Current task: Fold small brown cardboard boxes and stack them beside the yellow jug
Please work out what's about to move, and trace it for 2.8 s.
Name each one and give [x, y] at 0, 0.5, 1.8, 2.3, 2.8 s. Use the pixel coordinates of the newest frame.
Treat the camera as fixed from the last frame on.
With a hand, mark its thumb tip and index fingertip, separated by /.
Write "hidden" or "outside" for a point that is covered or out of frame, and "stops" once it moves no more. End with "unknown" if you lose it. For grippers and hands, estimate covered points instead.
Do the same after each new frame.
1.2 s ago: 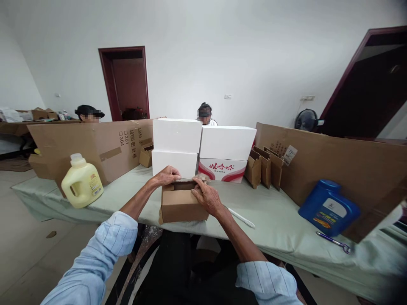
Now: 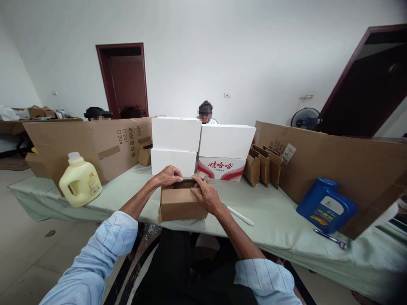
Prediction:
left hand: [181, 180]/[180, 182] [181, 181]/[179, 182] [182, 188]/[184, 191] [183, 189]/[185, 192] [185, 189]/[187, 192]

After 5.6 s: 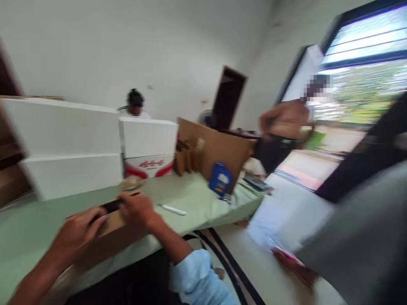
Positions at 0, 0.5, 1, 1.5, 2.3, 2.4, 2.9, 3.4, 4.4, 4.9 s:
small brown cardboard box: [109, 233] [111, 228] [115, 226] [116, 227] [105, 243] [111, 246] [117, 229] [114, 243] [122, 245] [121, 247]
right hand: [120, 206]/[120, 200] [126, 202]/[121, 191] [127, 202]/[123, 190] [130, 208]/[123, 204] [123, 217]/[120, 211] [123, 216]/[121, 211] [129, 213]/[122, 210] [132, 225]/[125, 219] [133, 234]/[125, 228] [132, 234]/[125, 228]

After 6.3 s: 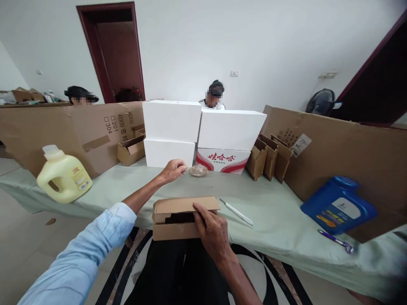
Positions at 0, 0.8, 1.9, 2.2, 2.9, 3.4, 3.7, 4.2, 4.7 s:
small brown cardboard box: [183, 218] [191, 207] [185, 208] [186, 209] [186, 210] [186, 209] [183, 212] [181, 219] [179, 222]
left hand: [185, 167]/[185, 171] [198, 176]/[199, 177] [178, 210]/[182, 196] [183, 208]/[184, 197] [170, 206]/[179, 195] [156, 223]/[159, 193] [161, 218]/[156, 193] [158, 219]/[154, 197] [155, 212]/[150, 190]
right hand: [198, 211]/[192, 204] [202, 217]/[199, 201] [196, 184]/[192, 178] [198, 192]/[196, 190] [194, 213]/[193, 206] [210, 212]/[211, 196] [210, 210]/[212, 198] [209, 216]/[219, 197] [206, 243]/[205, 208]

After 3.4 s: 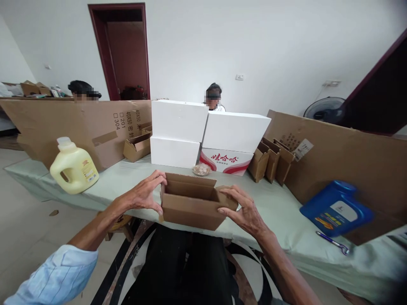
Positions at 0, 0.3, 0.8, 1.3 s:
small brown cardboard box: [193, 203] [189, 207] [187, 213] [185, 215]
left hand: [164, 215]/[167, 188] [168, 211]/[164, 188] [165, 212]/[161, 192] [163, 205]/[158, 184]
right hand: [216, 206]/[217, 193] [215, 205]/[217, 194] [213, 211]/[223, 195] [211, 235]/[210, 204]

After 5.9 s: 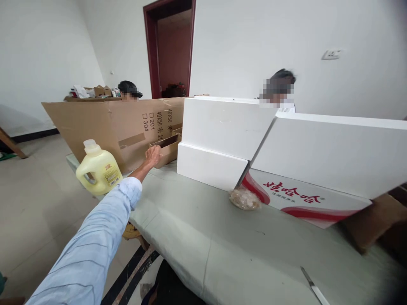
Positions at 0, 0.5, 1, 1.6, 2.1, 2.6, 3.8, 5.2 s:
small brown cardboard box: [165, 152] [158, 181] [199, 246] [204, 272] [203, 253] [206, 248] [205, 283] [207, 297]
left hand: [160, 156]/[160, 153] [141, 192]/[137, 194] [169, 248]/[160, 247] [162, 257]/[157, 261] [172, 222]/[176, 226] [174, 239]/[173, 231] [166, 268]/[177, 247] [171, 258]/[167, 243]

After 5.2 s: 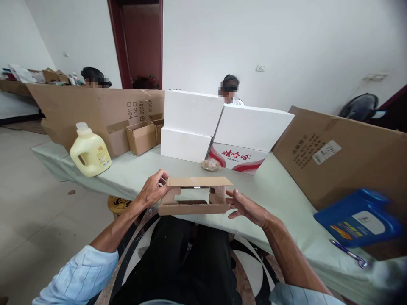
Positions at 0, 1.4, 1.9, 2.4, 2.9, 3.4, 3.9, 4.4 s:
small brown cardboard box: [195, 196] [189, 202] [189, 203] [194, 200] [180, 186] [182, 188] [181, 190] [167, 164]
strip of clear tape: [196, 186] [191, 193] [192, 191] [212, 175] [231, 167] hidden hidden hidden
left hand: [175, 183]/[170, 180] [175, 205]/[180, 183] [173, 222]/[185, 189] [172, 214]/[186, 188] [162, 197]/[174, 174] [163, 197]/[176, 176] [162, 197]/[175, 177] [156, 168]/[158, 152]
right hand: [231, 188]/[214, 194] [194, 191]/[189, 189] [193, 188]/[192, 194] [217, 168]/[216, 175] [231, 160]/[229, 165] [217, 163]/[216, 166] [215, 167]/[214, 168] [211, 172]/[215, 162]

